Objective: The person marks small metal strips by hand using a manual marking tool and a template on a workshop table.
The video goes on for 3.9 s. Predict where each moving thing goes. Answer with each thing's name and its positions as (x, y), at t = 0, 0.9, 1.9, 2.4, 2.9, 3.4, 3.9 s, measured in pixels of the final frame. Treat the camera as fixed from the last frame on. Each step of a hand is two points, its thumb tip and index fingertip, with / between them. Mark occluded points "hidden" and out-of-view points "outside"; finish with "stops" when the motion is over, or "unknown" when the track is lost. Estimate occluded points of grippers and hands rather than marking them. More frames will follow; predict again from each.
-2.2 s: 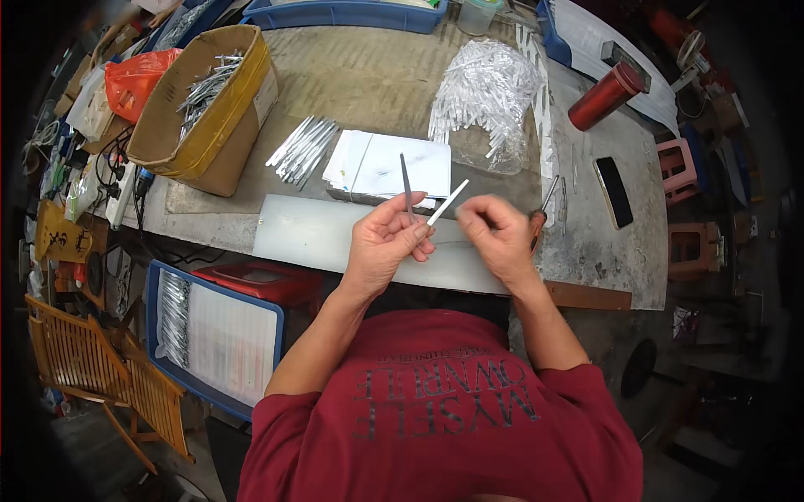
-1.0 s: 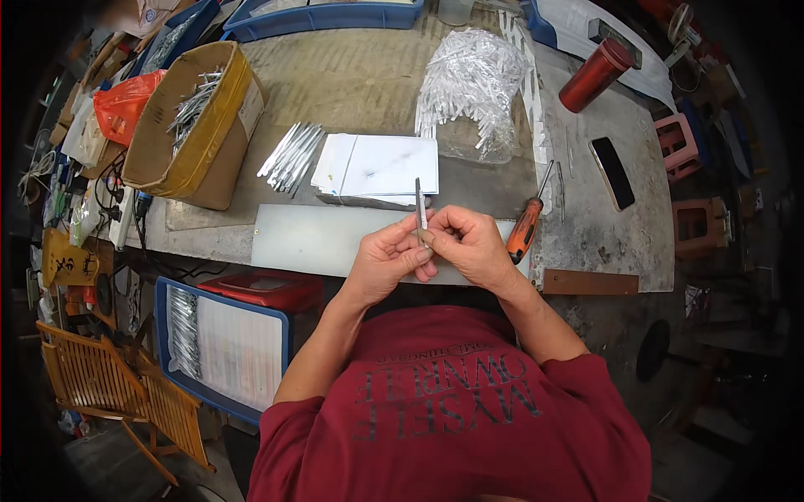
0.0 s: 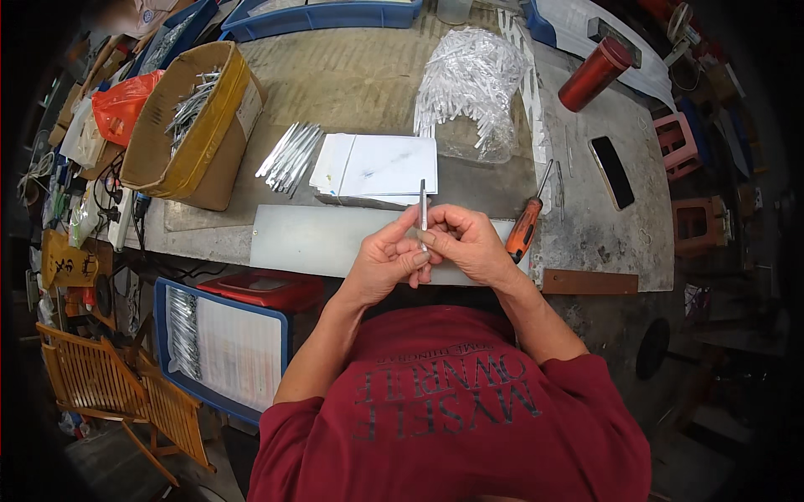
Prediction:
orange-handled screwdriver: (534, 205) (533, 207) (432, 95) (404, 97) (399, 110) (384, 107) (362, 133)
thin metal strip: (423, 215) (395, 166) (396, 170) (394, 169) (390, 171) (387, 172) hidden
narrow white strip: (423, 220) (391, 168) (392, 173) (389, 172) (385, 174) (383, 175) hidden
left hand: (426, 254)/(426, 206) (362, 185)/(361, 178) (364, 185)/(364, 182) (364, 184)/(365, 182) (363, 187)/(364, 183) (358, 187)/(363, 184) (364, 186)/(366, 178)
right hand: (425, 234)/(424, 235) (523, 204)/(537, 182) (404, 93)/(416, 103) (383, 105)/(395, 109) (371, 119)/(385, 122) (335, 128)/(351, 126) (343, 135)/(356, 133)

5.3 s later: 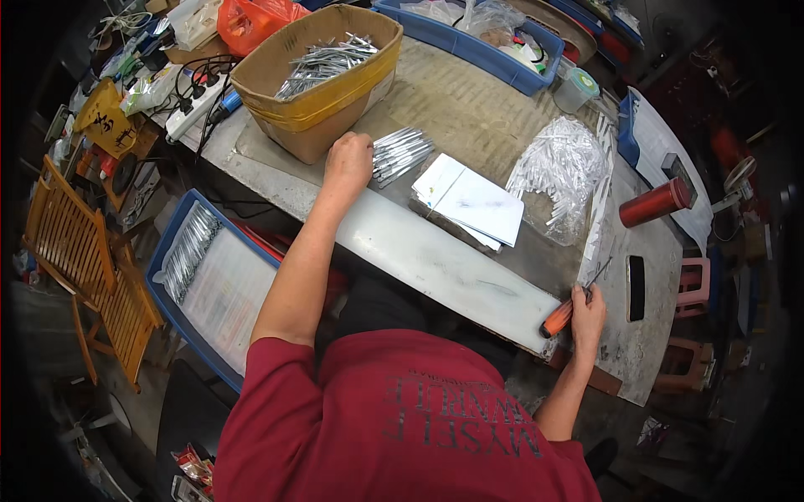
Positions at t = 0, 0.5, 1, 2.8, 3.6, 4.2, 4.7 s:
thin metal strip: hidden hidden hidden hidden (492, 246) (490, 241) (474, 231)
left hand: (370, 145)/(370, 145) (369, 98)/(369, 93) (336, 96)/(334, 97) (305, 45)/(300, 46) (457, 232)/(449, 227) (499, 256)/(505, 258) (478, 236)/(482, 247)
right hand: (579, 285)/(589, 281) (585, 286)/(590, 286) (583, 293)/(591, 290) (574, 296)/(583, 291) (581, 286)/(583, 278) (517, 271)/(518, 269) (556, 224)/(554, 219)

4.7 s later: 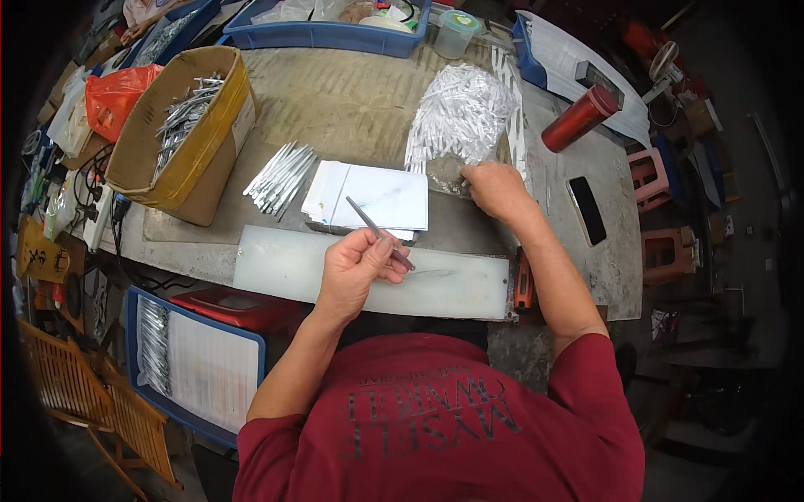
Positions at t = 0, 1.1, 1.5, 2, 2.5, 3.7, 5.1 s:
thin metal strip: (379, 232) (383, 242) (381, 245) (374, 247) (388, 239) (411, 252) (425, 239)
narrow white strip: hidden hidden (461, 160) (463, 162) (453, 199) (414, 254) (424, 243)
left hand: (384, 237)/(395, 244) (389, 248)/(397, 257) (386, 248)/(394, 258) (380, 251)/(389, 259) (400, 267)/(401, 235) (418, 287)/(421, 246) (413, 282)/(411, 259)
right hand: (475, 180)/(472, 176) (468, 173)/(474, 175) (464, 167)/(473, 170) (465, 168)/(471, 170) (458, 218)/(462, 225) (420, 267)/(418, 274) (418, 253)/(415, 254)

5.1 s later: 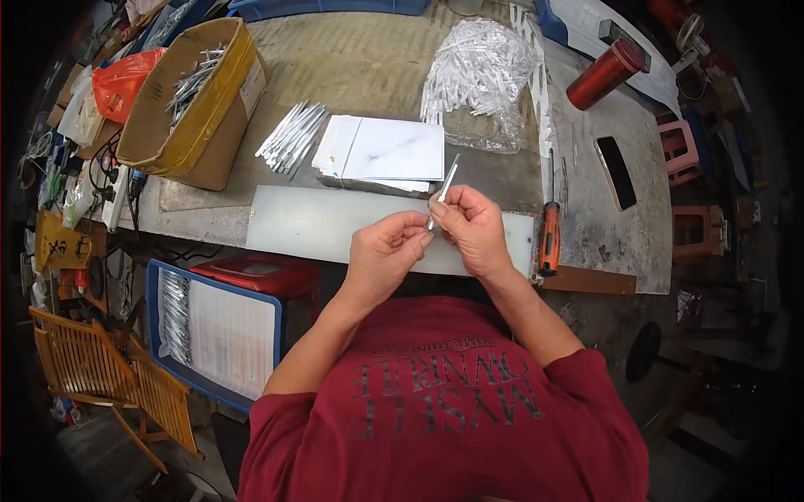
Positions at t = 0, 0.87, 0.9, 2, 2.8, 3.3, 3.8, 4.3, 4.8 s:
orange-handled screwdriver: (551, 208) (583, 197) (585, 189) (417, 82) (386, 96) (369, 110) (378, 112) (442, 66) (438, 89)
thin metal strip: (443, 192) (396, 151) (394, 153) (398, 153) (389, 154) (379, 158) (381, 159) (399, 148) (398, 149)
narrow white strip: (442, 197) (392, 153) (391, 154) (394, 155) (384, 156) (388, 154) stops
left hand: (431, 238)/(429, 215) (365, 162)/(364, 156) (365, 163)/(363, 157) (366, 168)/(365, 163) (366, 165)/(366, 160) (366, 166)/(368, 163) (364, 165)/(368, 164) (365, 163)/(365, 160) (363, 165)/(364, 159)
right hand: (435, 206)/(433, 208) (570, 206)/(574, 181) (578, 200)/(581, 172) (391, 87)/(401, 91) (366, 105)/(380, 109) (346, 128)/(360, 124) (363, 121)/(371, 118) (425, 59)/(438, 62) (413, 89)/(426, 90)

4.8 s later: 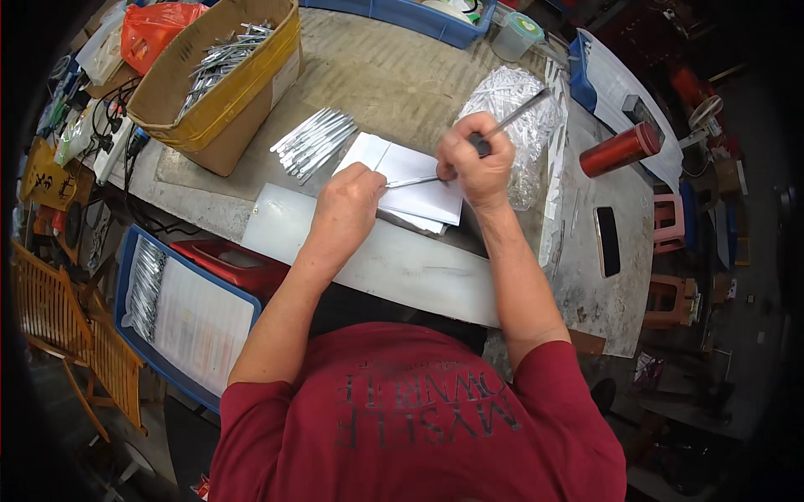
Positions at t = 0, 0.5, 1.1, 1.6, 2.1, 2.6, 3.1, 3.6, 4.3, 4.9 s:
orange-handled screwdriver: (480, 143) (514, 145) (506, 206) (535, 278) (528, 283) (545, 290) stops
thin metal strip: (413, 182) (411, 181) (379, 165) (303, 136) (309, 132) hidden hidden hidden hidden hidden
narrow white strip: (408, 183) (406, 182) (374, 167) (299, 139) (305, 135) hidden hidden hidden hidden hidden
thin metal strip: hidden hidden hidden hidden hidden hidden hidden hidden (228, 36) (406, 202)
left hand: (376, 189)/(378, 184) (377, 188)/(378, 183) (350, 177)/(351, 173) (277, 144)/(278, 144) (284, 141)/(282, 140) (201, 77)/(202, 69) (216, 108)/(225, 102) (217, 82)/(225, 72) (233, 39)/(240, 29) (413, 216)/(418, 205)
right hand: (450, 132)/(462, 136) (463, 122)/(475, 127) (515, 184)/(513, 161) (533, 257)/(532, 250) (535, 260)/(545, 259) (546, 264)/(550, 261) (548, 262)/(549, 258) (545, 264)/(547, 259) (574, 264)/(570, 259) (432, 257)/(429, 253)

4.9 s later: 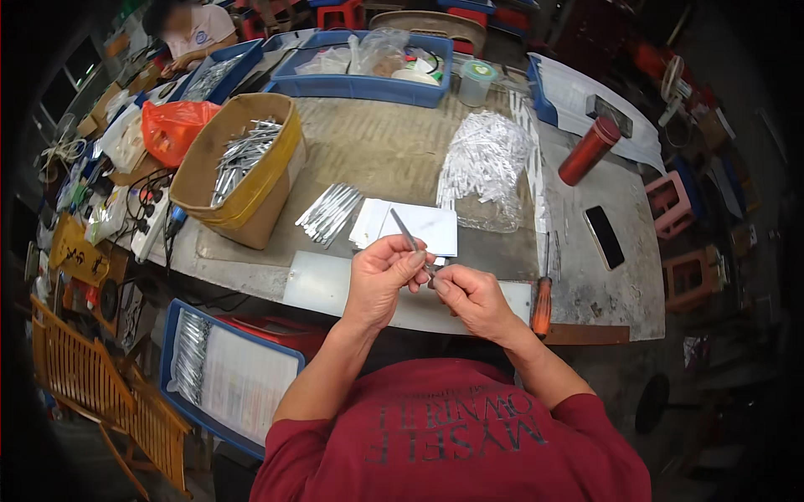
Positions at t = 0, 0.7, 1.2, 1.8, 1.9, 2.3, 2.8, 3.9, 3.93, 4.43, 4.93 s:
thin metal strip: (412, 243) (396, 254) (411, 268) (417, 266) (419, 261) (442, 254) (436, 259) (445, 270) (445, 270) (449, 273) (462, 266)
narrow white strip: hidden hidden hidden (488, 218) (481, 234) (458, 271) (452, 263) (447, 276) (447, 276) (449, 279) (460, 270)
left hand: (418, 252)/(421, 244) (409, 268)/(413, 263) (421, 283)/(426, 278) (426, 286)/(431, 275) (428, 283)/(434, 271) (448, 281)/(453, 269) (443, 287)/(444, 267) (443, 303)/(443, 267) (443, 304)/(443, 267) (446, 305)/(444, 267) (452, 309)/(447, 271)
right hand: (442, 283)/(440, 282) (493, 206)/(490, 204) (486, 212)/(488, 208) (493, 200)/(492, 203) (492, 205)/(490, 210) (469, 239)/(464, 244) (450, 269)/(451, 276) (451, 281)/(452, 287) (451, 281)/(452, 287) (450, 282)/(450, 289) (460, 272)/(454, 277)

